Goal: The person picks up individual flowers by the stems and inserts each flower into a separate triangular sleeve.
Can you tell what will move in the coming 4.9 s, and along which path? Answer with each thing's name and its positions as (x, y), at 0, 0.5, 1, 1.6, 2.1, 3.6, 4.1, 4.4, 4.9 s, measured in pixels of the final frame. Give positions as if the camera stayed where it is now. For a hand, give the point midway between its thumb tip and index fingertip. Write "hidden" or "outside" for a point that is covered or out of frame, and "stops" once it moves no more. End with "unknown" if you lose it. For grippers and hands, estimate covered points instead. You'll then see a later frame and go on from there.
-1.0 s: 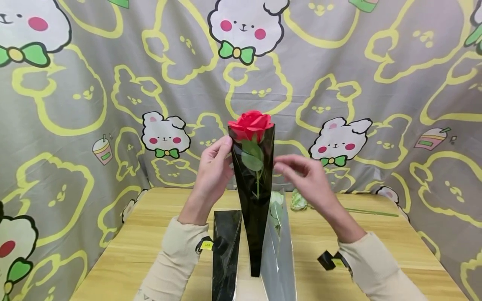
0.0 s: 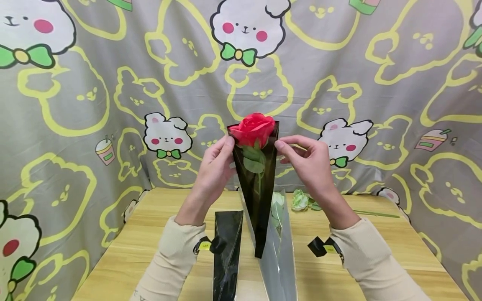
red rose: (254, 144) (255, 149) (243, 142) (231, 137) (253, 149) (231, 150) (238, 152) (240, 152) (274, 153)
black triangular sleeve: (258, 189) (258, 190) (251, 183) (247, 178) (259, 190) (244, 185) (249, 189) (249, 189) (282, 209)
left hand: (241, 140) (242, 140) (227, 125) (215, 119) (241, 130) (212, 119) (219, 122) (220, 122) (227, 193)
right hand: (275, 145) (276, 146) (269, 157) (265, 182) (269, 149) (258, 192) (257, 204) (256, 206) (284, 211)

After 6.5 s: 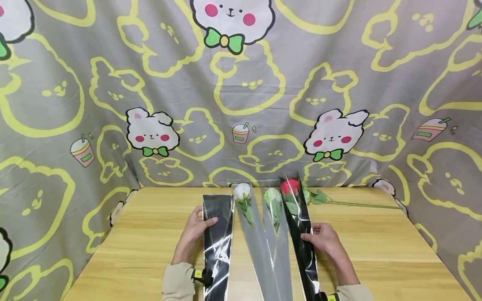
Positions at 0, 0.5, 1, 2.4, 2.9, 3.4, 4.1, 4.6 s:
red rose: (291, 195) (281, 201) (272, 196) stops
black triangular sleeve: (301, 237) (284, 240) stops
black triangular sleeve: (218, 243) (215, 245) (212, 240) (228, 233) (235, 237) (235, 237) stops
pale green rose with long stem: (321, 198) (321, 198) (319, 198) (327, 141) (361, 146) (348, 145) (286, 157) (295, 168)
left hand: (212, 218) (207, 217) (204, 207) (235, 211) (249, 222) (253, 222) (254, 214) (253, 218)
right hand: (304, 237) (291, 242) (332, 201) (331, 177) (336, 172) (318, 173) (269, 192) (311, 177)

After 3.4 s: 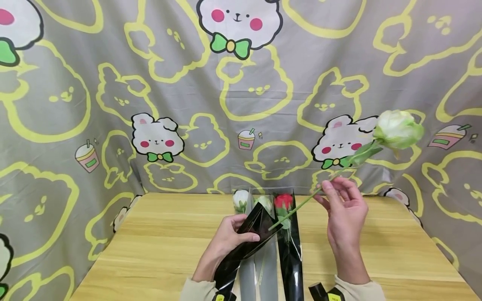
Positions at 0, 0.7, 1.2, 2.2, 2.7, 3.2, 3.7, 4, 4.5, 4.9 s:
black triangular sleeve: (240, 248) (245, 245) (243, 246) (248, 246) (250, 246) (264, 230) (268, 221) (270, 220) (275, 223) (275, 221)
pale green rose with long stem: (364, 155) (299, 166) (308, 179) (287, 197) (289, 196) (297, 166) (293, 161) (289, 162) (289, 156) (284, 166)
left hand: (259, 232) (260, 223) (259, 227) (263, 232) (266, 227) (264, 193) (267, 193) (268, 192) (276, 189) (272, 194)
right hand: (328, 182) (276, 201) (320, 185) (291, 192) (292, 190) (300, 160) (297, 153) (293, 155) (290, 150) (286, 165)

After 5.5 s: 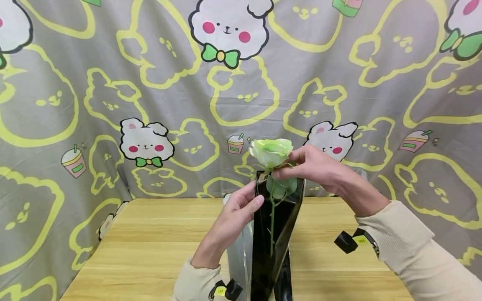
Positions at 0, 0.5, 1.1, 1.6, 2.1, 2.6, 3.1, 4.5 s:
black triangular sleeve: (271, 230) (273, 232) (263, 231) (263, 230) (266, 230) (267, 233) (266, 232) (253, 224)
pale green rose with long stem: (272, 176) (272, 184) (261, 183) (262, 184) (262, 182) (260, 185) (262, 183) (251, 175)
left hand: (264, 186) (261, 193) (249, 182) (250, 183) (246, 183) (252, 181) (257, 188) (244, 173)
right hand: (273, 174) (274, 186) (280, 183) (276, 189) (277, 187) (271, 191) (270, 191) (285, 176)

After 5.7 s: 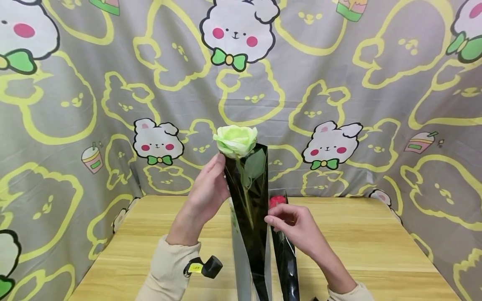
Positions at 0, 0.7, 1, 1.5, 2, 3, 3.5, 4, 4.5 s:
black triangular sleeve: (251, 209) (260, 212) (255, 214) (256, 216) (255, 218) (251, 219) stops
pale green rose with long stem: (242, 163) (253, 167) (252, 169) (258, 169) (257, 170) (255, 173) (258, 172) (260, 173) (255, 169)
left hand: (229, 152) (243, 157) (243, 159) (246, 159) (241, 168) (243, 163) (245, 163) (247, 166) (244, 161)
right hand: (267, 220) (278, 175) (274, 178) (272, 172) (272, 173) (267, 179) (266, 179) (265, 175) (264, 172)

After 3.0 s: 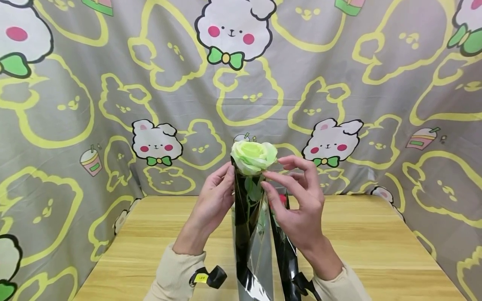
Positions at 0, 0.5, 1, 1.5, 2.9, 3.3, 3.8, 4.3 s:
black triangular sleeve: (249, 222) (250, 223) (251, 222) (248, 222) (249, 219) (253, 220) (251, 218) (253, 211)
left hand: (240, 164) (242, 164) (245, 166) (241, 162) (229, 153) (237, 164) (238, 165) (232, 170)
right hand: (263, 181) (262, 180) (261, 176) (260, 173) (247, 190) (252, 187) (268, 177) (272, 173)

